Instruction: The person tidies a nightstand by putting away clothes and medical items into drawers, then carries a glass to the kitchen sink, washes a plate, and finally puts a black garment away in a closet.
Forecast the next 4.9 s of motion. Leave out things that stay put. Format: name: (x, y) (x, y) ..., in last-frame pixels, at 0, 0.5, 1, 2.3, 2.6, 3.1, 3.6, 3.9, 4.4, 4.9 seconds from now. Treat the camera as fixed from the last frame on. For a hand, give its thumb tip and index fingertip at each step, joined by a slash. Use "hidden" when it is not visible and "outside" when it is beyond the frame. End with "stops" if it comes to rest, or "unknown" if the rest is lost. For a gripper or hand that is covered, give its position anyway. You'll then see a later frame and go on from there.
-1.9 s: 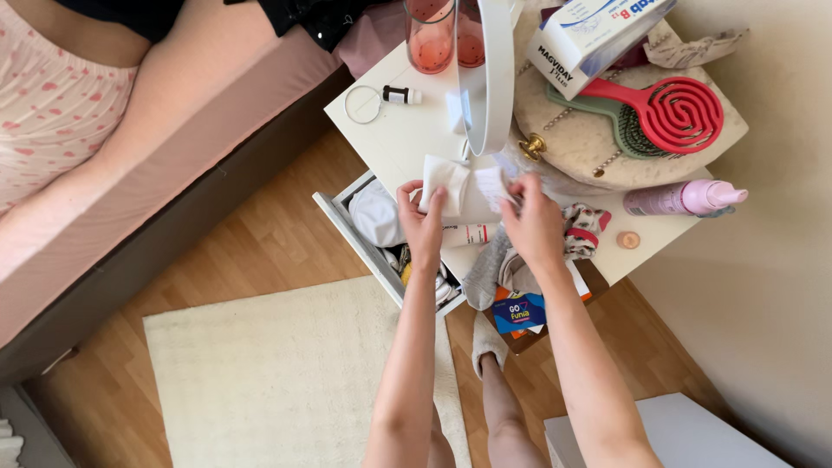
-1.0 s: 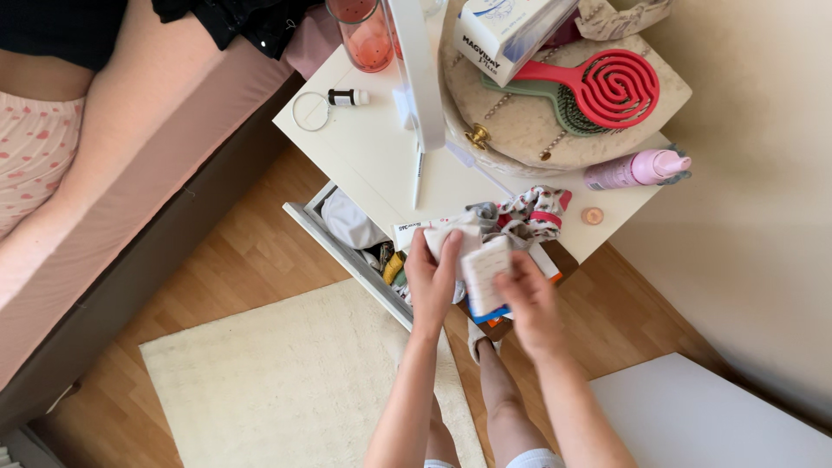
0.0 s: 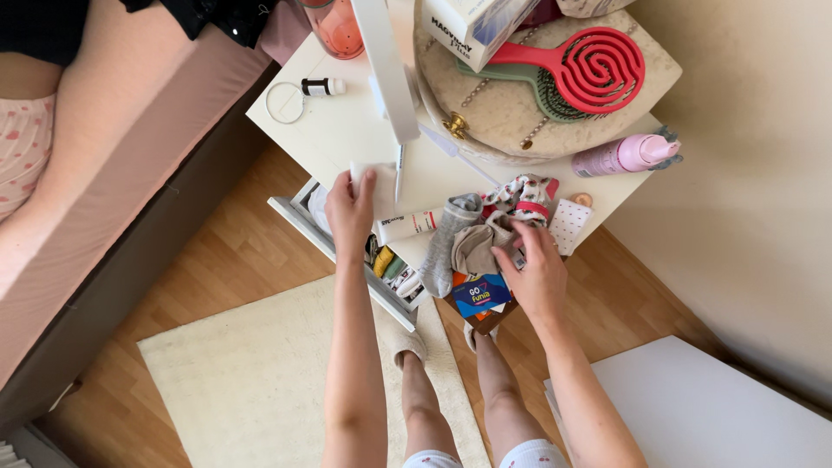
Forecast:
folded white cloth: (374, 186) (369, 184) (369, 184) (369, 184) (369, 184) (369, 184) (369, 184) (338, 200) hidden hidden
beige sock: (478, 247) (501, 271) (468, 310) (385, 262) (374, 241) (385, 259) hidden hidden hidden hidden
gray sock: (446, 243) (431, 244) (416, 329) (337, 358) (284, 341) (253, 331) (226, 322) (247, 385) hidden hidden
white and pink patterned socks: (525, 200) (525, 200) (525, 200) (387, 307) (368, 289) (352, 305) (385, 303) (359, 366) (362, 255) (379, 232)
pale pink sock: hidden (462, 233) (462, 233) (462, 233) (454, 238) (368, 335) (372, 329) (365, 394) hidden hidden
left hand: (371, 171)/(365, 181) (446, 242)/(433, 235) (444, 322)/(437, 285) (396, 314)/(383, 287) (372, 295)/(361, 268) (360, 325)/(357, 291) (342, 243)/(332, 238) (340, 218)/(326, 213) (357, 273)/(342, 251) (374, 247)/(370, 235)
right hand: (495, 249)/(513, 228) (502, 286)/(512, 278) (484, 258)/(493, 237) (453, 247)/(485, 213) (461, 236)/(477, 223) (357, 321)/(352, 258) (384, 330)/(378, 286) (374, 394)/(357, 352) (366, 273)/(370, 249) (376, 236)/(399, 225)

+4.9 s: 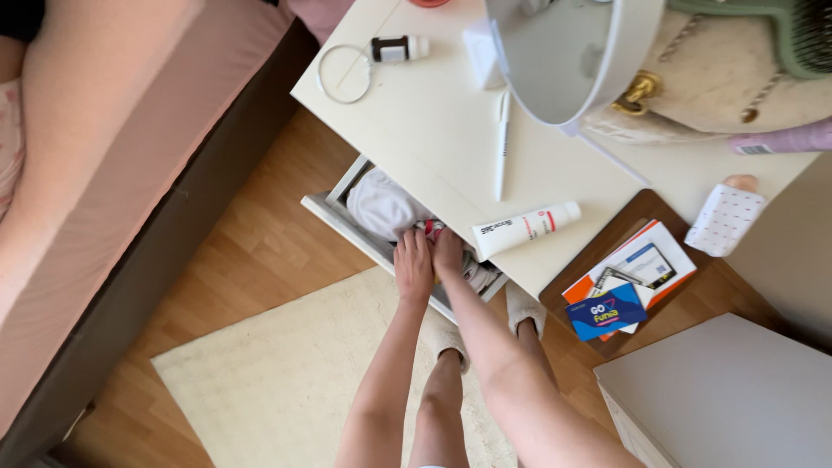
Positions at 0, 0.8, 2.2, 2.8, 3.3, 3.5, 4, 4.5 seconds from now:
white clothes drawer: (383, 259) (388, 258) (404, 245) hidden hidden hidden hidden hidden
left hand: (426, 247)/(420, 234) (423, 289)/(406, 268) (435, 264)/(430, 263) (476, 234)/(484, 228) (536, 300)/(533, 304) (545, 304)/(534, 310) (613, 312)/(576, 295) outside
right hand: (424, 234)/(449, 218) (418, 263)/(419, 231) (546, 283)/(541, 277) (578, 288)/(572, 284) (727, 289)/(715, 276) (725, 281)/(718, 268) outside outside

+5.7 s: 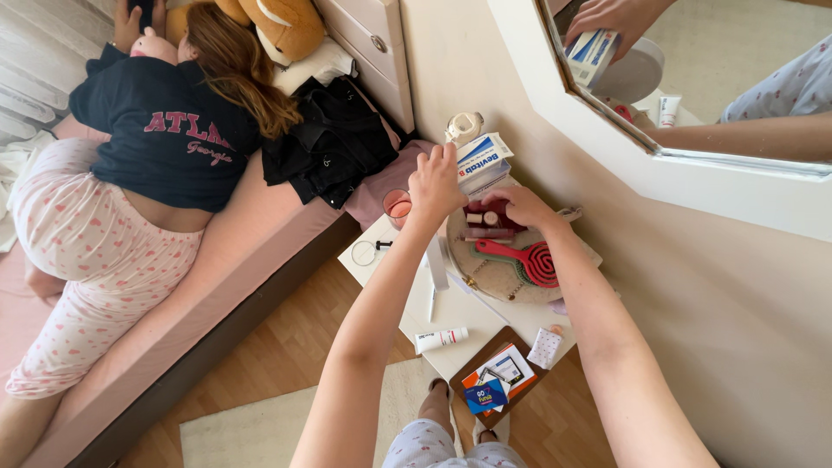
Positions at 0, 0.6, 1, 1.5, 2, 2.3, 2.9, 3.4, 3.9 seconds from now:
white and blue medicine boxes: (480, 161) (517, 185) (528, 174) (533, 185) (527, 177) stops
burgundy passport: (491, 214) (491, 214) (491, 214) (491, 214) (491, 214) (491, 214) (491, 214) (512, 218) (494, 211)
small makeup tubes: (485, 227) (485, 227) (485, 227) (485, 227) (485, 234) (489, 232) (496, 229) (502, 227) (483, 211)
beige patterned fabric strip: (564, 214) (538, 214) (541, 213) (547, 214) (554, 216) (554, 216) (540, 222) hidden hidden
left hand: (459, 195)/(451, 153) (483, 185)/(506, 159) (490, 168)/(517, 144) (507, 168)/(532, 149) (508, 245)/(488, 191) (506, 251)/(488, 194) (500, 251)/(488, 191) (501, 248)/(492, 200) (481, 239)/(480, 187)
right hand: (505, 207)/(486, 204) (553, 206)/(544, 201) (563, 207)/(558, 201) (542, 215)/(554, 205) (511, 253)/(513, 241) (505, 278)/(515, 242) (562, 238)/(551, 239) (516, 279)/(528, 229) (519, 266)/(528, 241)

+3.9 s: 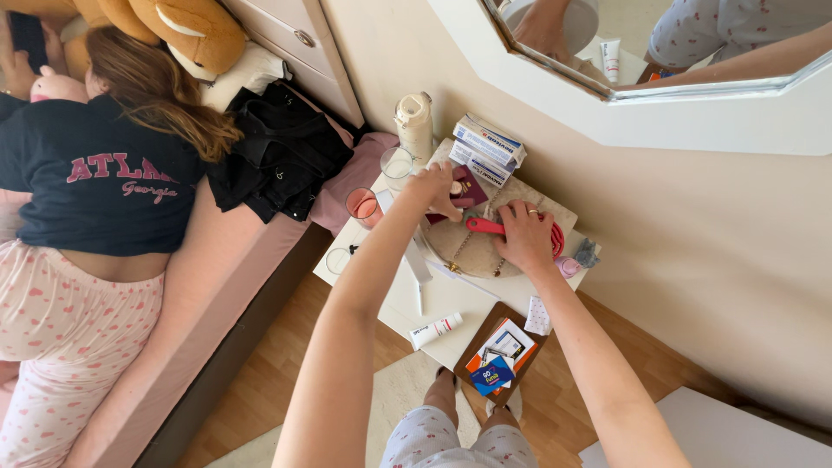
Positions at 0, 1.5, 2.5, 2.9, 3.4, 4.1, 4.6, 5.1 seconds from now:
red and green hairbrushes: (523, 234) (521, 244) (514, 259) (509, 277) (513, 283) (510, 279) (524, 263) (506, 248)
burgundy passport: (462, 191) (495, 282) (503, 266) (503, 266) (510, 282) (470, 322) (475, 245) (474, 273)
small makeup tubes: (451, 192) (483, 269) (465, 260) (470, 254) (474, 256) hidden hidden hidden
beige quilted bag with gold clasp: (484, 234) (477, 209) (473, 210) (474, 211) (471, 212) (478, 221) (485, 232) (485, 232)
left hand: (455, 222)/(443, 169) (497, 268)/(475, 246) (480, 273)/(462, 251) (475, 282)/(468, 262) (481, 287)/(469, 267) (449, 325)/(452, 328) (470, 261)/(469, 258) (471, 287)/(471, 286)
right hand: (499, 241)/(502, 214) (503, 273)/(482, 202) (506, 273)/(482, 203) (508, 271)/(484, 199) (506, 273)/(483, 202) (479, 282)/(469, 221) (531, 275)/(529, 215) (521, 266)/(516, 204)

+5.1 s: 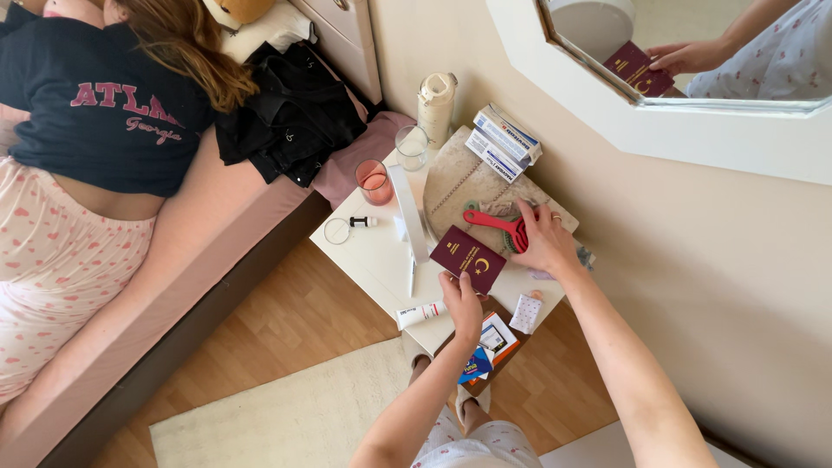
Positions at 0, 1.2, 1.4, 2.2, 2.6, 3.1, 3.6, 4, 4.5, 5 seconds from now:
white cosmetics drawer: hidden hidden (388, 313) (389, 314) (358, 345) (343, 366) (338, 359) (347, 353) (378, 327) (383, 312)
red and green hairbrushes: (510, 230) (515, 311) (478, 360) (430, 414) (417, 401) (384, 361) (374, 357) (388, 343) hidden hidden
burgundy passport: (468, 260) (500, 204) stops
left hand: (463, 273)/(463, 272) (405, 352)/(400, 346) (414, 334)/(393, 313) (395, 316)/(389, 316) (363, 353)/(360, 351) (347, 374)/(345, 372) (342, 394)/(344, 372) (349, 383)/(356, 362) (378, 352)/(380, 329) (361, 298)/(362, 291)
right hand: (515, 259)/(520, 198) (520, 350)/(506, 298) (487, 397)/(474, 345) (420, 446)/(428, 409) (410, 424)/(431, 392) (376, 384)/(401, 358) (355, 381)/(377, 361) (363, 380)/(390, 355) (386, 379)/(400, 359) (398, 352)/(403, 335)

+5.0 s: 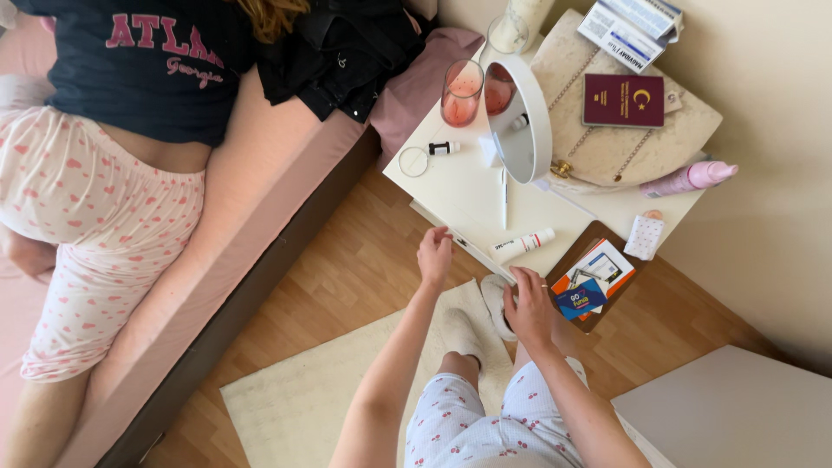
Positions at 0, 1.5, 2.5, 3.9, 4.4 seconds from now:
small dark bottle with white cap: (443, 148) (492, 151) (493, 144) hidden hidden
white pen: (503, 199) (573, 166) (546, 20) (524, 195) (516, 85)
clear drinking glass: (503, 42) (503, 42) (520, 28) (507, 195) (509, 196)
glass with pink residue: (460, 94) (460, 94) (460, 94) (440, 128) (435, 217)
round white standing mirror: (516, 118) (516, 118) (516, 118) (516, 118) (506, 60)
left hand: (446, 235)/(446, 228) (497, 165)/(489, 136) (497, 153)/(489, 121) (471, 128)/(432, 105) (460, 221)/(412, 199)
right hand: (507, 286)/(513, 267) (566, 158)/(559, 155) (535, 28)/(543, 18) (534, 211)/(520, 184) (512, 77)/(539, 88)

